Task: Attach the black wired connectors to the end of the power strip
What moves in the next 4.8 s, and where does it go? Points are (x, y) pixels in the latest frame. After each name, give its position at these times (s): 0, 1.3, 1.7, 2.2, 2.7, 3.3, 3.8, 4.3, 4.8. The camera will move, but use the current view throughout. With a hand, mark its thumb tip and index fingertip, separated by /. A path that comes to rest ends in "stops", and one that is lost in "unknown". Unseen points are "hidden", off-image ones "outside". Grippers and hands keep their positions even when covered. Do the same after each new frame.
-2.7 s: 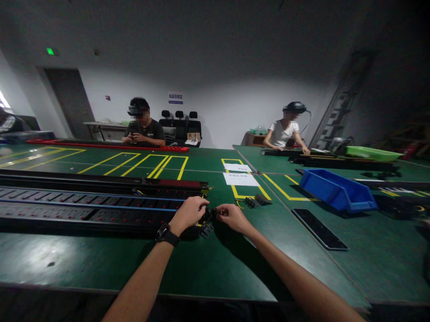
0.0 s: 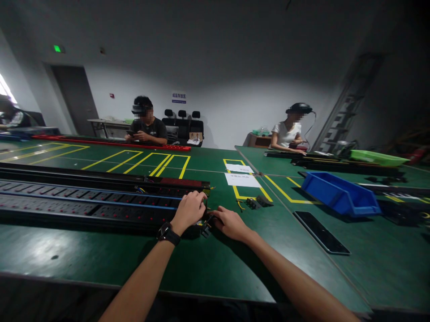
left hand: (201, 203)/(205, 200) (203, 202)/(200, 205) (203, 202)/(200, 206) (203, 202)/(200, 206) (203, 202)/(201, 205) (214, 204)/(211, 201) (210, 201)/(211, 202) (194, 196)/(194, 198) (195, 197)/(195, 201)
right hand: (216, 221)/(209, 216) (271, 199)/(270, 196) (268, 199)/(266, 199) (271, 199)/(271, 202) (265, 191)/(264, 191) (222, 202)/(212, 200) (219, 206)/(211, 199) (221, 201)/(218, 201) (219, 203)/(217, 204)

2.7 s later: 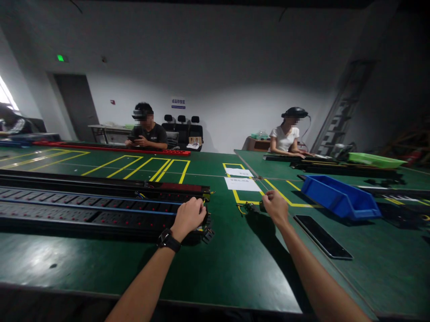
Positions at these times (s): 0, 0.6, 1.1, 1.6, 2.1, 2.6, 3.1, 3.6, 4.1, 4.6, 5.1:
left hand: (203, 208)/(201, 211) (214, 209)/(211, 207) (210, 207)/(211, 207) (194, 201)/(194, 204) (195, 202)/(196, 206) (196, 202)/(197, 205) (199, 196)/(199, 199) stops
right hand: (265, 196)/(264, 195) (222, 207)/(212, 205) (219, 211)/(211, 204) (221, 206)/(218, 206) (220, 209)/(217, 209) (219, 210)/(216, 210) (218, 209)/(215, 212) (216, 210)/(213, 215) (215, 211)/(213, 216) (214, 213)/(212, 215) (213, 205)/(204, 200)

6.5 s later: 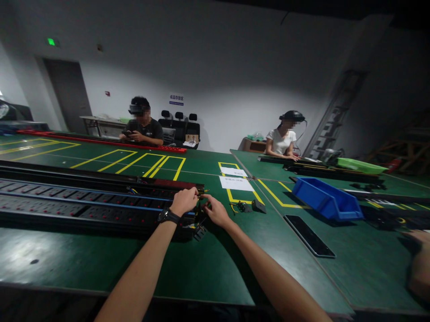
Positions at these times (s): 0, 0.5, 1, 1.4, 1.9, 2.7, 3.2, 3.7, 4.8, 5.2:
black plastic end cap: (259, 207) (259, 207) (259, 207) (259, 207) (259, 207) (256, 205) (255, 204) hidden (204, 201) (202, 203)
right hand: (205, 207)/(201, 197) (205, 207)/(202, 198) (206, 207)/(201, 197) (206, 208)/(201, 197) (205, 207)/(200, 198) (259, 199)/(263, 198) (258, 200)/(263, 203) unknown

